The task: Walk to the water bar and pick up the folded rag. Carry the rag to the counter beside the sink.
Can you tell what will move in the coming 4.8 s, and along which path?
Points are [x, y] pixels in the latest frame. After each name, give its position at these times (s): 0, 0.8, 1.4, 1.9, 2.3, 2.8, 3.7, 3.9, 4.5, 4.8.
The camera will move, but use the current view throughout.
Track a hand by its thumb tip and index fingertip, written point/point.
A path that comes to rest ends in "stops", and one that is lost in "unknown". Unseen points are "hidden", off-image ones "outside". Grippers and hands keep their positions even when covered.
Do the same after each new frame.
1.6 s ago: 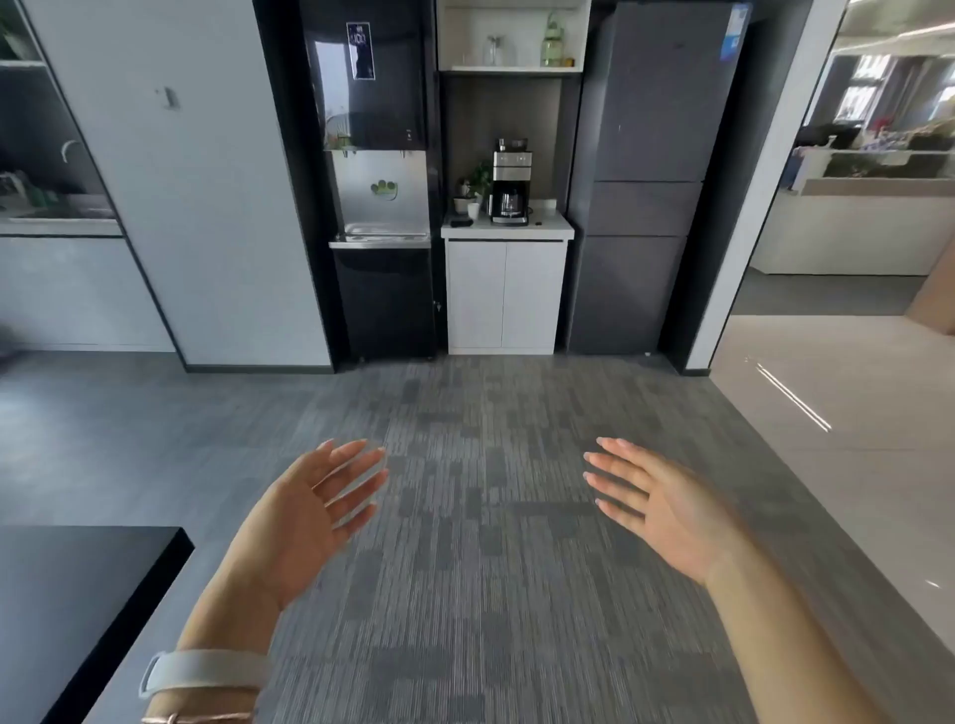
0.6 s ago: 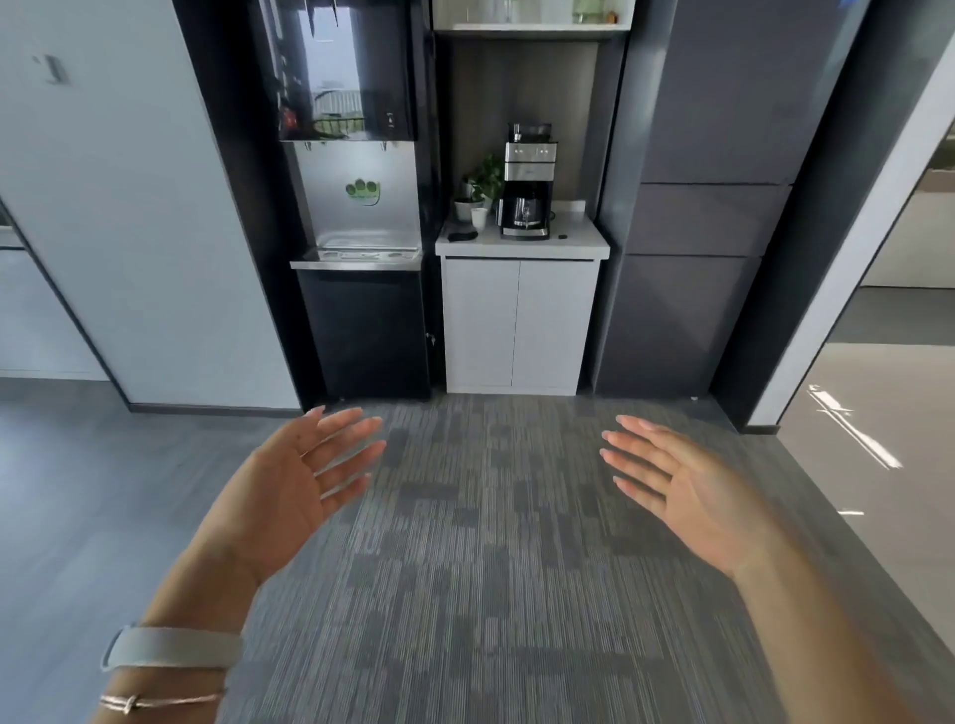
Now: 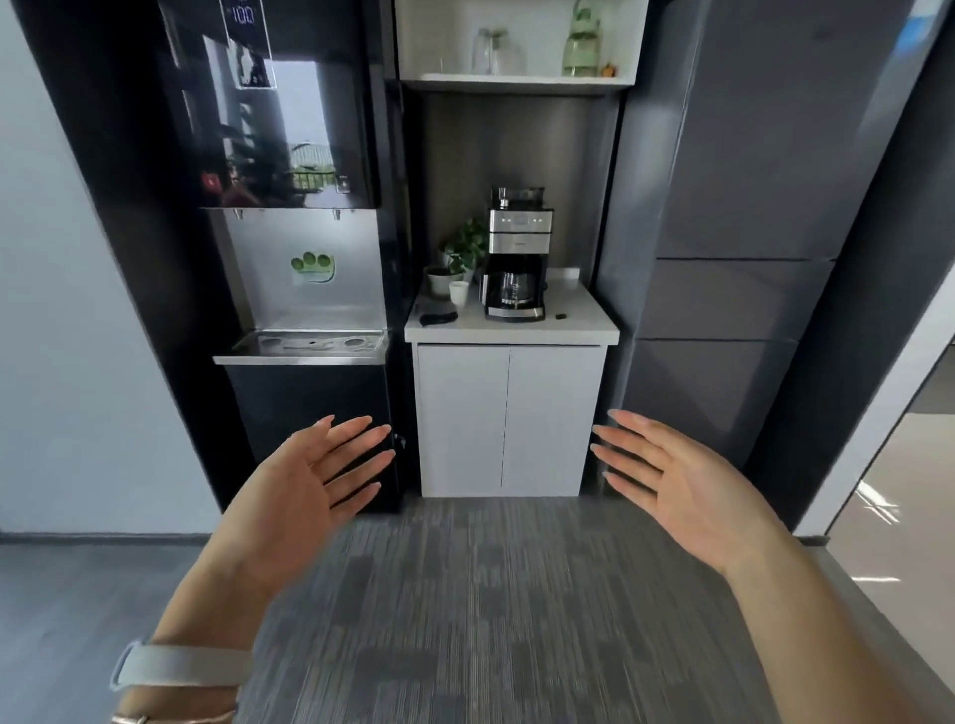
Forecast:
gray and green rag: [437, 313] [437, 313] [437, 313] [437, 315] [439, 313] [371, 312] [13, 369] outside outside outside
left hand: [328, 424]/[372, 418] [394, 283]/[407, 285] [403, 275]/[411, 277] [424, 309]/[419, 313] [429, 305]/[429, 306] [359, 304]/[357, 309] outside outside outside outside
right hand: [642, 426]/[607, 413] [512, 277]/[505, 279] [466, 268]/[463, 269] [448, 308]/[449, 311] [443, 305]/[444, 311] [375, 303]/[372, 305] [10, 350]/[2, 356] outside outside outside

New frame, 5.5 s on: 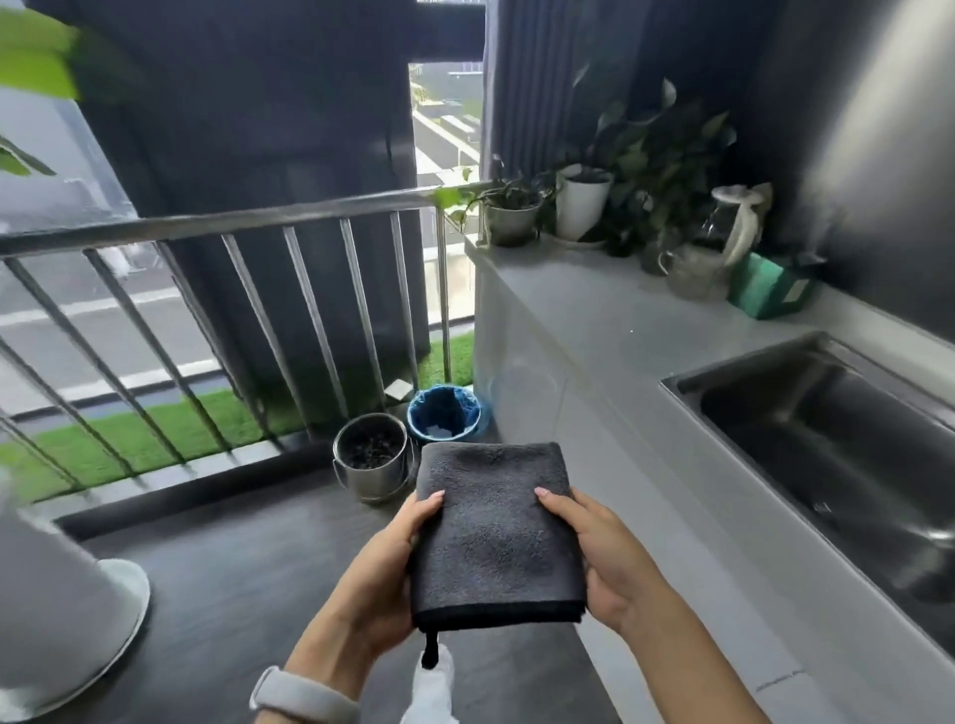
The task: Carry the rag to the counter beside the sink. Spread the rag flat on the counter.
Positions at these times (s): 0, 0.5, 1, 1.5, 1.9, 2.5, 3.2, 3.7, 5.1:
gray and green rag: [497, 534] [553, 302] [608, 271] [620, 315] [616, 287] [595, 303] [597, 300] [584, 297] [604, 307]
left hand: [453, 503]/[469, 484] [533, 273]/[545, 276] [599, 247]/[608, 250] [611, 297]/[624, 297] [648, 274]/[641, 289] [582, 262]/[585, 271] [597, 285]/[618, 279] [541, 252]/[551, 261] [594, 247]/[602, 255]
right hand: [532, 494]/[520, 489] [580, 297]/[576, 293] [633, 266]/[631, 266] [642, 314]/[644, 320] [644, 286]/[644, 282] [634, 334]/[656, 329] [642, 324]/[640, 326] [652, 342]/[652, 350] [704, 326]/[712, 341]

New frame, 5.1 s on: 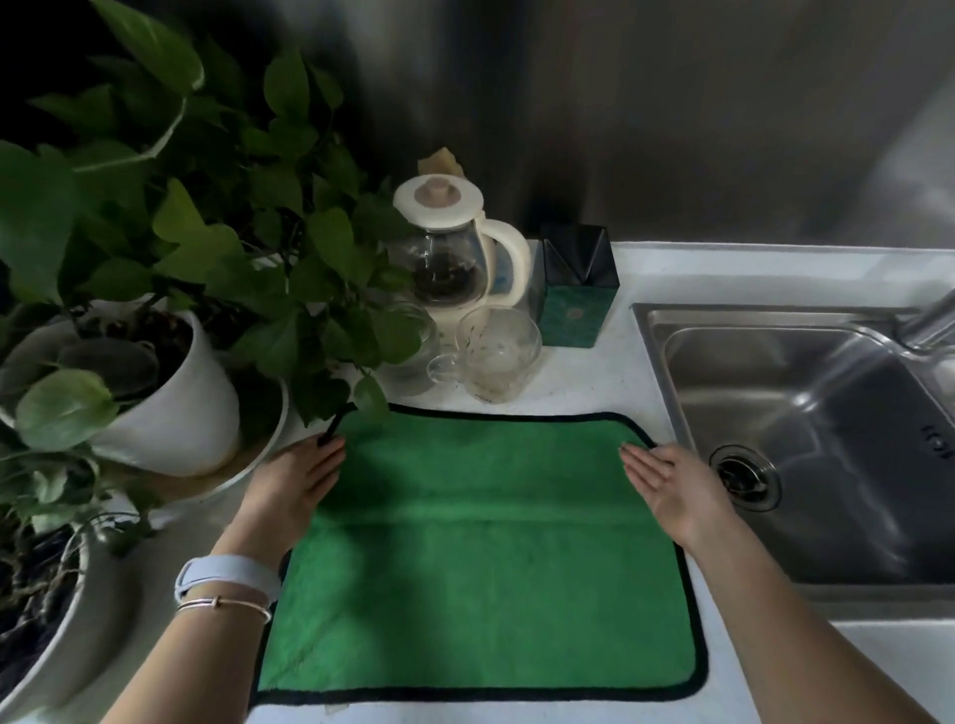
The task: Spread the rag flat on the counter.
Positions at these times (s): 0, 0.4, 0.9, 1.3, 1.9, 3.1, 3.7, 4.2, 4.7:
gray and green rag: [482, 549] [483, 548] [478, 523] [481, 526] [485, 544] [499, 574] [500, 574] [493, 556] [494, 559]
left hand: [308, 447]/[321, 432] [320, 458]/[315, 435] [282, 580]/[275, 560] [283, 650]/[266, 639] [388, 674]/[329, 608] [394, 461]/[339, 425] [404, 472]/[347, 426] [375, 675]/[304, 590] [496, 594]/[476, 529]
right hand: [647, 454]/[642, 446] [621, 445]/[655, 412] [644, 567]/[681, 537] [695, 624]/[704, 592] [648, 685]/[677, 616] [588, 458]/[624, 421] [592, 475]/[627, 428] [642, 668]/[670, 586] [523, 594]/[530, 524]

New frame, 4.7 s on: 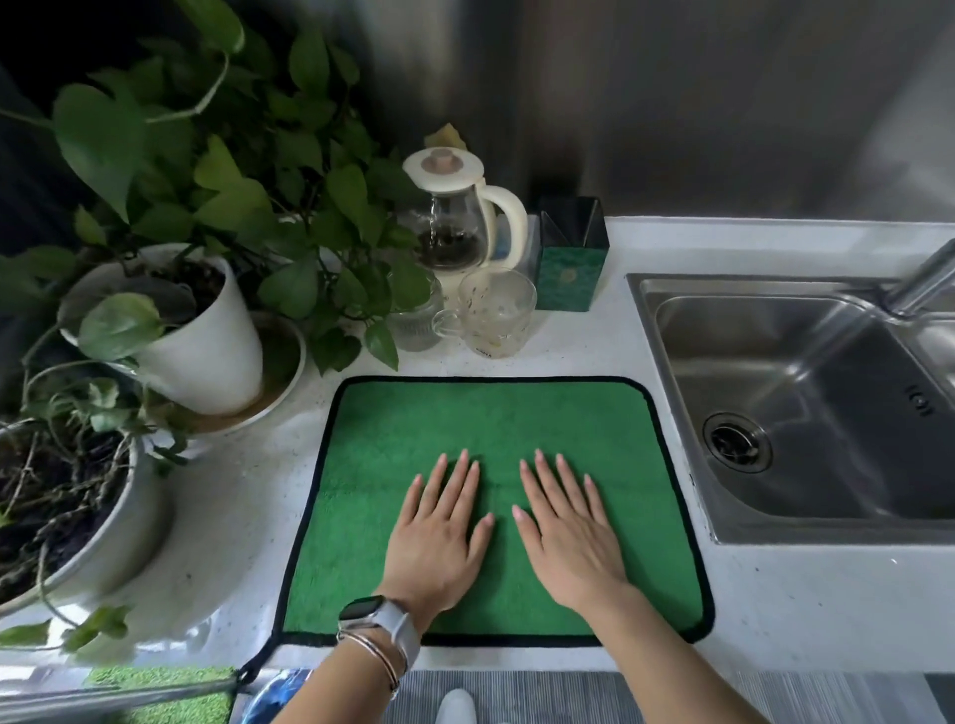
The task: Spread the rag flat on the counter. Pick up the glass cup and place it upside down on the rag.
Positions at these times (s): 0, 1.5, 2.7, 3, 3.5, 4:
clear glass cup with handle: [495, 312] [497, 309] [497, 451] [489, 464] stops
left hand: [491, 509]/[473, 453] [441, 338]/[432, 319] [467, 519]/[477, 528] [435, 512]/[457, 525] [445, 492]/[450, 452] [454, 498]/[434, 457]
right hand: [515, 508]/[524, 455] [467, 344]/[515, 299] [476, 468]/[525, 385] [440, 467]/[496, 398] [450, 484]/[503, 394] [455, 486]/[517, 399]

